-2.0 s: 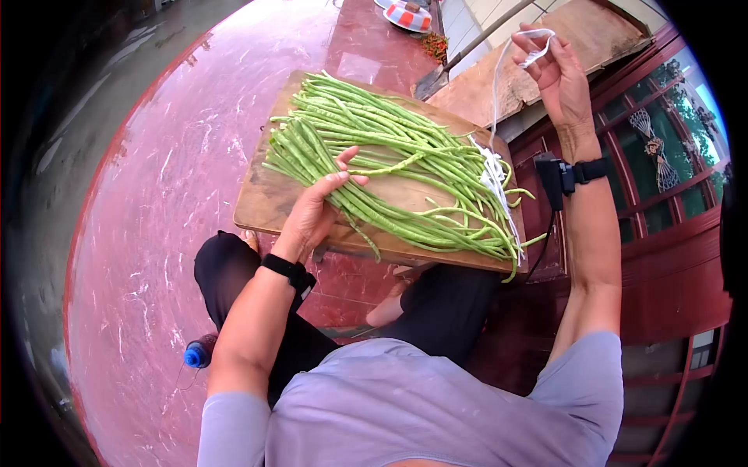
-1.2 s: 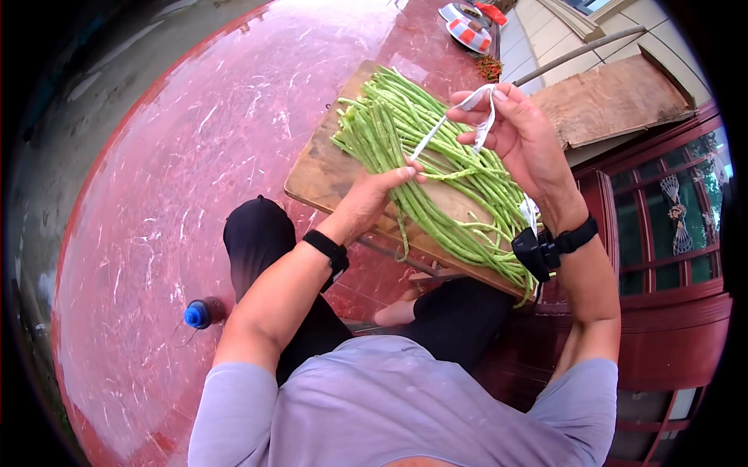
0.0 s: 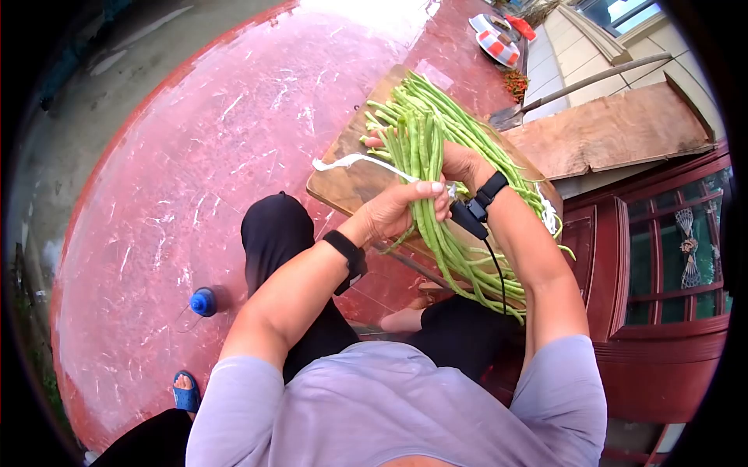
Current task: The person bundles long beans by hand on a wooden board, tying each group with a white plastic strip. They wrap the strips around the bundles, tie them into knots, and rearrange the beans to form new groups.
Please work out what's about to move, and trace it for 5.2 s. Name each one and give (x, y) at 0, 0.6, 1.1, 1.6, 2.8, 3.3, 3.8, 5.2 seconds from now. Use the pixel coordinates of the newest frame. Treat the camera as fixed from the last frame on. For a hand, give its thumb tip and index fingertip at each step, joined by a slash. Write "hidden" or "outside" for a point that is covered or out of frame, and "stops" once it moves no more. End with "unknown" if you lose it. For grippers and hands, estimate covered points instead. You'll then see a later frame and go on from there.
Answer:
bundle of long green beans: (432, 224) (425, 212) (430, 223) (427, 225) (427, 229) (426, 226) (424, 225) (449, 200)
white plastic strip: (383, 165) (405, 170) (434, 183) (411, 179) (413, 173) (406, 167) (427, 165) (447, 147)
left hand: (441, 183)/(443, 190) (430, 172)/(431, 173) (409, 150)/(428, 163) (396, 145)/(430, 162) (411, 172)/(428, 174) (412, 151)/(429, 165) (401, 145)/(424, 171) (425, 122)/(427, 129)
right hand: (394, 142)/(371, 141) (411, 152)/(406, 158) (454, 191)/(438, 183) (425, 180)/(425, 174) (427, 174)/(421, 163) (423, 177)/(419, 163) (444, 148)/(441, 148) (463, 197)/(431, 195)

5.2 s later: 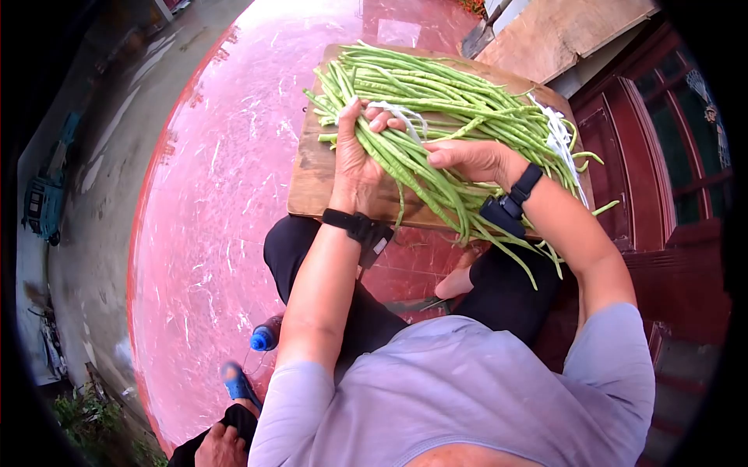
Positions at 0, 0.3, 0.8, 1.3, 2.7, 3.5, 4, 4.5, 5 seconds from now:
bundle of long green beans: (411, 169) (416, 165) (431, 166) (431, 172) (402, 190) stops
white plastic strip: (392, 111) (387, 109) (387, 120) (395, 137) (368, 149) (353, 145) (361, 142) (341, 154) (332, 123)
left hand: (354, 99)/(361, 104) (347, 101)/(351, 105) (383, 133)/(385, 130) (383, 134)/(388, 127) (371, 144)/(364, 133) (367, 147)/(358, 154) (364, 146)/(357, 150) (359, 145)/(358, 149) (358, 138)/(347, 141)
right hand: (429, 158)/(401, 167) (441, 177)/(417, 178) (449, 167)/(437, 141) (406, 147)/(390, 144) (380, 141)/(370, 150) (378, 112)/(374, 112) (444, 75)/(449, 61) (371, 144)/(366, 139) (369, 145)/(371, 142)

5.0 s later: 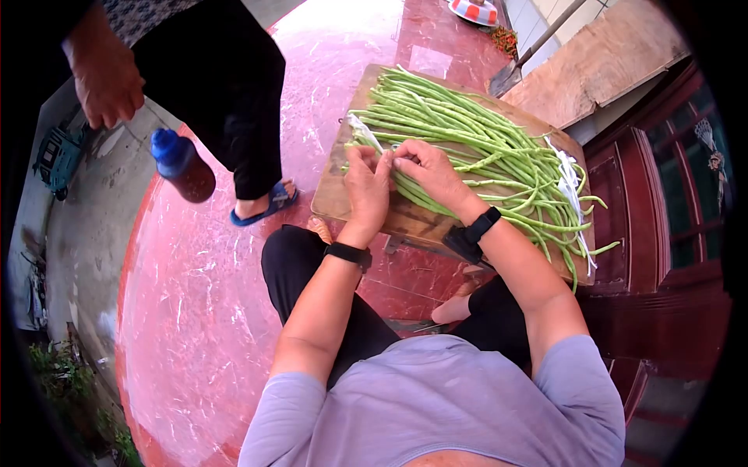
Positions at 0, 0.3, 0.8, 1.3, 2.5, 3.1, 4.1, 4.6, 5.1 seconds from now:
bundle of long green beans: (432, 202) (432, 202) (432, 202) (432, 202) (432, 202) (432, 202) (453, 219) (473, 220) (530, 252)
white plastic strip: (368, 137) (370, 143) (372, 143) (373, 139) (382, 150) (381, 161) (388, 166) (401, 156) (415, 220)
left hand: (389, 154)/(378, 156) (397, 168)/(392, 159) (391, 166)/(384, 153) (393, 166)/(386, 161) (391, 172)/(382, 174) (381, 177)/(373, 178) (361, 203)/(354, 183) (375, 190)/(393, 176) (410, 219)/(410, 192)
right hand: (398, 162)/(400, 160) (398, 160)/(401, 158) (399, 159)/(402, 157) (398, 161)/(402, 159) (396, 163)/(398, 162) (393, 167)/(396, 170) (453, 215)/(459, 191) (483, 312)/(482, 298) (516, 264)/(478, 245)

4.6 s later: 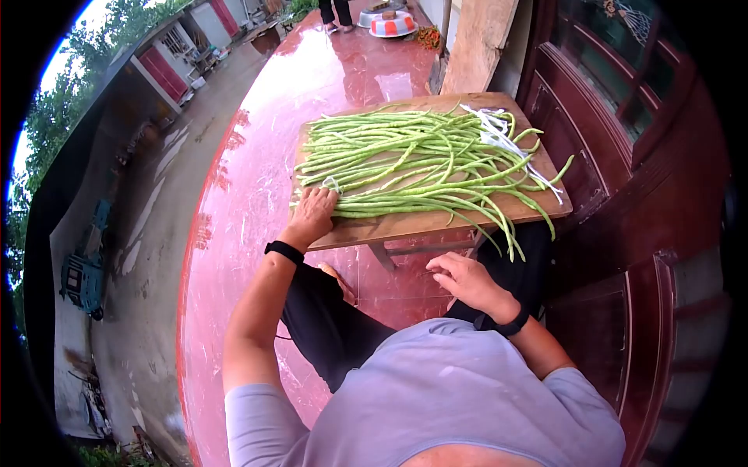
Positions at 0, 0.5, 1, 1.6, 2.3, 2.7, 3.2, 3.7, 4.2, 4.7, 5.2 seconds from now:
bundle of long green beans: (392, 205) (395, 203) (387, 214) (438, 186) (412, 199) (402, 207) (414, 209) (413, 203) (448, 171) (436, 95) (395, 79)
white plastic strip: (331, 184) (334, 223) (341, 296) hidden hidden hidden hidden hidden hidden hidden hidden
large pile of loose long beans: (403, 146) (403, 146) (403, 146) (403, 146) (382, 147) (381, 146) (382, 171) (391, 166) stops
left hand: (324, 217)/(331, 201) (325, 223)/(322, 206) (346, 295)/(357, 230) (373, 222)/(377, 200) (373, 221)/(377, 208) (379, 224)/(379, 214) (382, 224)/(384, 214) (374, 221)/(379, 200) (395, 180)/(407, 153) (363, 122)/(376, 98) (350, 107)/(356, 98)
right hand: (439, 277)/(433, 266) (433, 222)/(401, 223) (464, 177)/(450, 161) (519, 124)/(499, 147) (355, 122)/(362, 103) (351, 127)/(362, 113) (349, 161)/(357, 145) (370, 149)/(362, 142) (483, 191)/(474, 155) (538, 108)/(532, 88) (475, 65)/(461, 56)

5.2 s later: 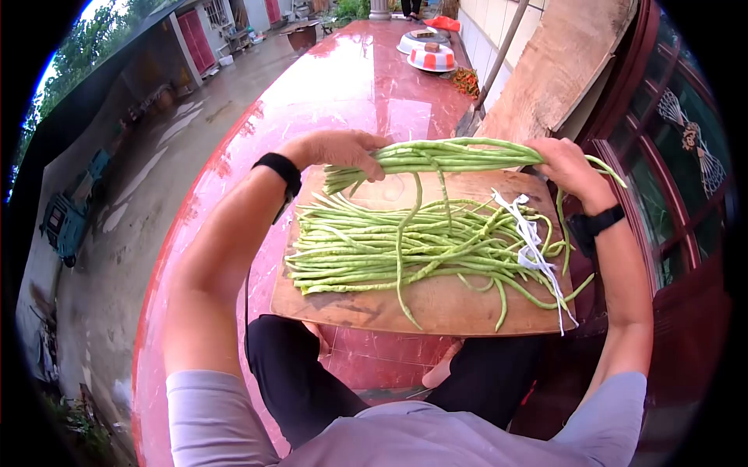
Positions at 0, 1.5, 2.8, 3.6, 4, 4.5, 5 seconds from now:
bundle of long green beans: (444, 154) (420, 182) (414, 178) stops
small handful of long beans: hidden hidden (358, 313) (374, 300) (373, 300) (379, 317) (405, 307)
left hand: (383, 180)/(392, 165) (322, 416)/(335, 389) (309, 286)/(323, 295) (290, 270)/(308, 264) (288, 268)/(302, 268) (295, 270)/(312, 262) (301, 265)/(317, 263)
right hand: (538, 163)/(525, 147) (471, 193)/(458, 182) (390, 321)/(388, 306) (490, 270)/(486, 252) (467, 279)/(465, 259) (389, 389)/(387, 384) (274, 448)/(259, 434)

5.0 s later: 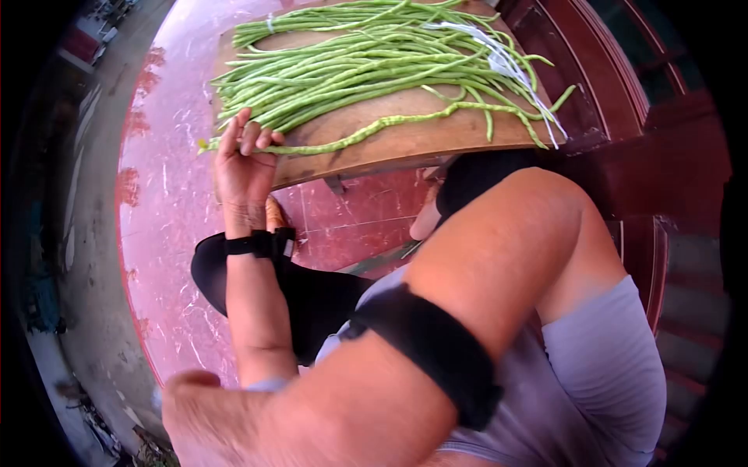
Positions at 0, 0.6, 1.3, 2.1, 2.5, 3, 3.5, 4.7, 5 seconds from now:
small handful of long beans: (374, 126) (328, 148) (339, 154) (312, 142) (324, 149) (340, 158) (313, 138) (358, 134) (367, 136)
left hand: (230, 122)/(248, 109) (228, 124)/(242, 116) (242, 136)/(270, 130) (215, 132)/(235, 118) (233, 136)/(249, 129) (237, 128)/(267, 118) (225, 115)/(246, 102) (239, 94)/(268, 112) (233, 116)/(249, 122)
right hand: (278, 381)/(250, 369) outside (321, 101)/(312, 90) (344, 119)/(334, 111) (336, 113)/(323, 98) (335, 91)/(328, 80) (337, 126)/(328, 120) (271, 243)/(279, 241) (307, 210)/(308, 207)

